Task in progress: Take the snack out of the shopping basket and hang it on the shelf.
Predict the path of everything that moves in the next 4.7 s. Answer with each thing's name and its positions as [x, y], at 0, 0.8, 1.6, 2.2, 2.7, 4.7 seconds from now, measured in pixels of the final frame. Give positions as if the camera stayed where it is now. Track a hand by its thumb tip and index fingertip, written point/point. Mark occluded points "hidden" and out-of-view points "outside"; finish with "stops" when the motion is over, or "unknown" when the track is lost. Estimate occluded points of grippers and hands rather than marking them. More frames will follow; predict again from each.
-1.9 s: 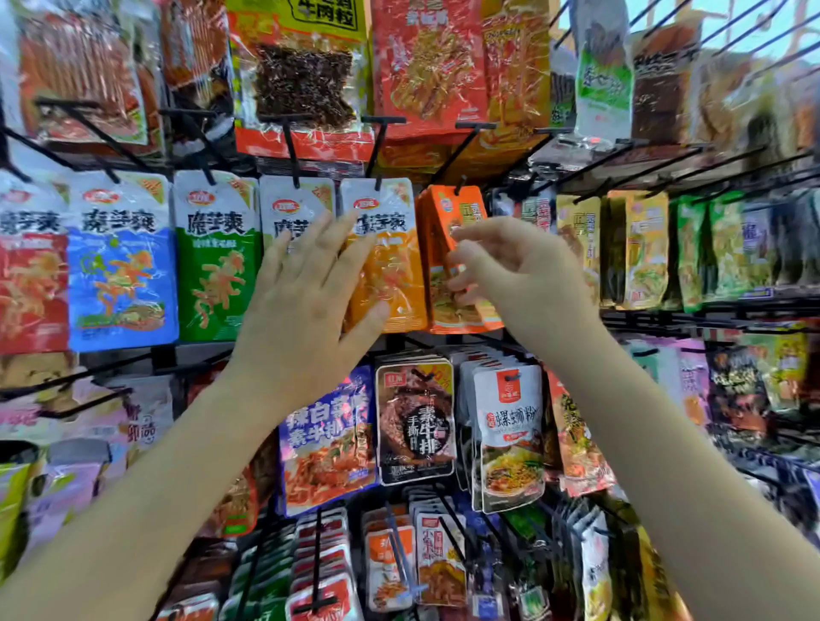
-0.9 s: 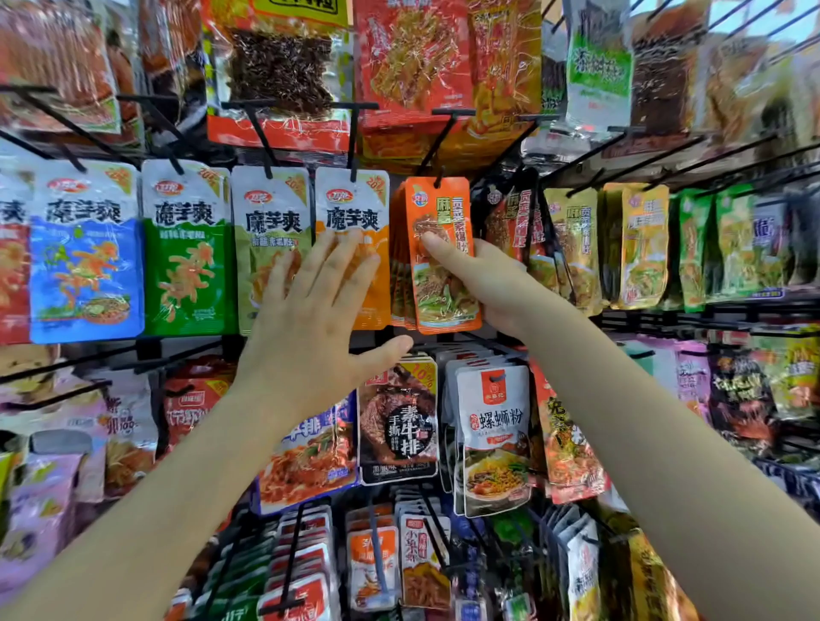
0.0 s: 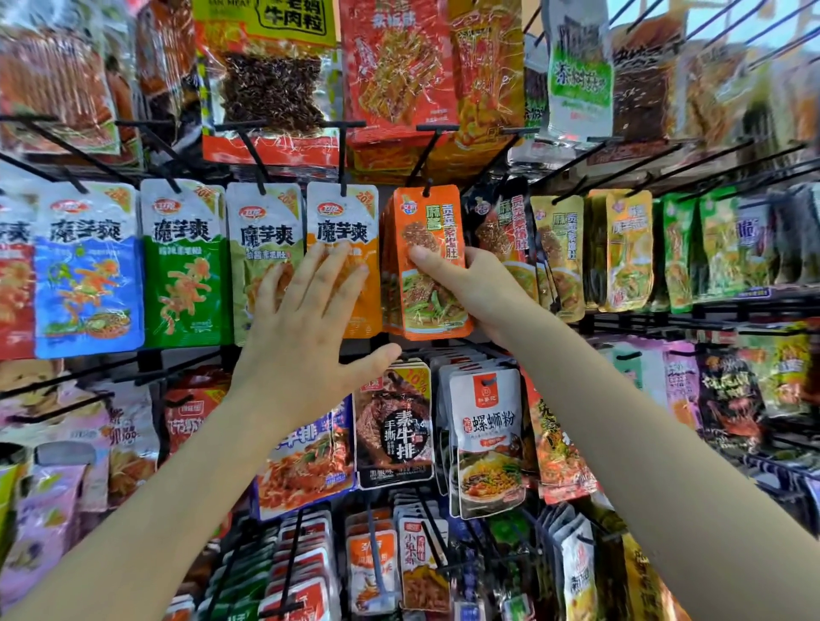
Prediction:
bunch of black snack packets: [502, 241] [499, 248] [488, 248] [486, 243] [496, 248] [500, 253]
left hand: [395, 337]/[358, 264] [521, 277]/[469, 230] [491, 266]/[449, 244] [494, 263]/[452, 242] [506, 273]/[466, 246] [415, 268]/[387, 232]
right hand: [409, 251]/[418, 261] [517, 255]/[538, 230] [503, 238]/[518, 245] [510, 248]/[514, 255] [526, 271]/[536, 242] unknown

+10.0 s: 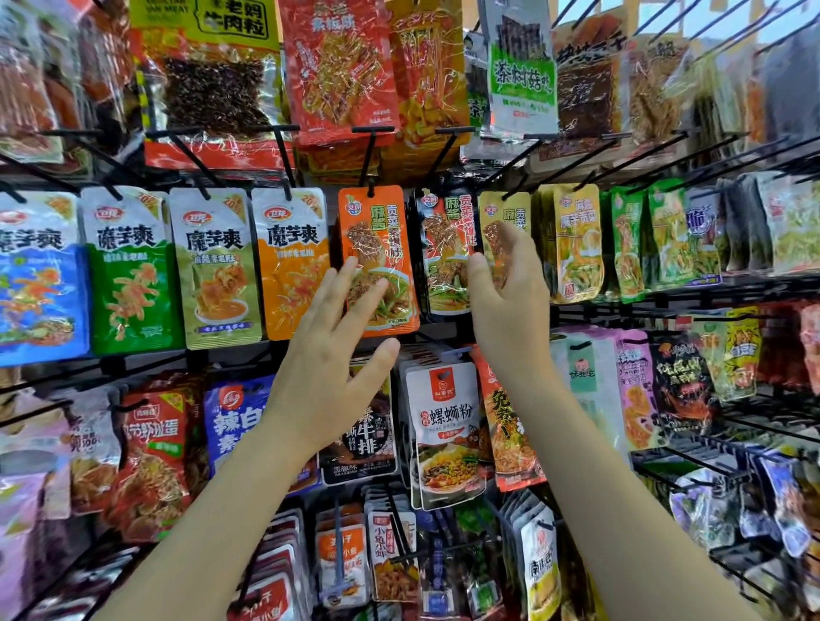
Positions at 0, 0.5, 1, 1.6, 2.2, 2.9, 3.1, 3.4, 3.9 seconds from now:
left hand: [395, 336]/[384, 275] [390, 356]/[359, 290] [388, 360]/[362, 295] [379, 338]/[354, 285] [332, 336]/[301, 269] [151, 346]/[148, 295] [91, 347]/[86, 301] [90, 350]/[92, 305] [290, 328]/[296, 291]
right hand: [478, 253]/[499, 218] [401, 321]/[410, 279] [402, 324]/[414, 281] [400, 315]/[405, 273] [389, 297]/[391, 268] [243, 292]/[252, 260] [177, 300]/[190, 266] [177, 303]/[191, 270] [395, 280]/[401, 253]

